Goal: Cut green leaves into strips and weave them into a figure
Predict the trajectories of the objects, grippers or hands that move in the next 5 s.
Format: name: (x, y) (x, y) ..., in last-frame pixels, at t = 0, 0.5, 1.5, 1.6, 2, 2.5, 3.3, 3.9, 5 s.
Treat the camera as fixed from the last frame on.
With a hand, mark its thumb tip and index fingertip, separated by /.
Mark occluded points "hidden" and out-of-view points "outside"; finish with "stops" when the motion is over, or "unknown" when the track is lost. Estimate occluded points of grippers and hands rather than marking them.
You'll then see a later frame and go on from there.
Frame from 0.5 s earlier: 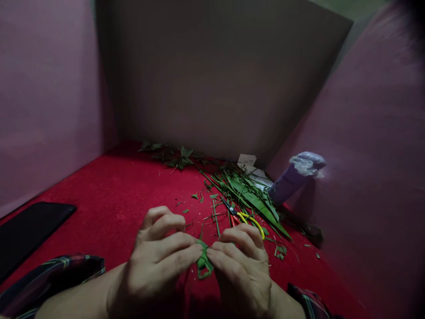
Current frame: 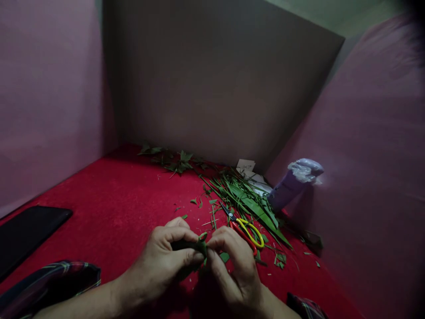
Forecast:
woven green leaf figure: (198, 251) (196, 248) (201, 272) (202, 275) (203, 275) (202, 275) (192, 261) (192, 261) (192, 268)
left hand: (204, 254)/(205, 252) (203, 252)/(203, 252) (183, 284)/(202, 273) (183, 281)/(203, 269) (178, 288)/(202, 270) (181, 285)/(201, 273) (206, 257)/(196, 258) (204, 257)/(196, 257) (211, 260)/(200, 270)
right hand: (214, 251)/(209, 257) (215, 253)/(212, 261) (217, 268)/(206, 287) (219, 268)/(207, 283) (222, 279)/(211, 276) (222, 276)/(210, 273) (208, 238)/(206, 251) (205, 240)/(207, 254) (201, 243)/(208, 253)

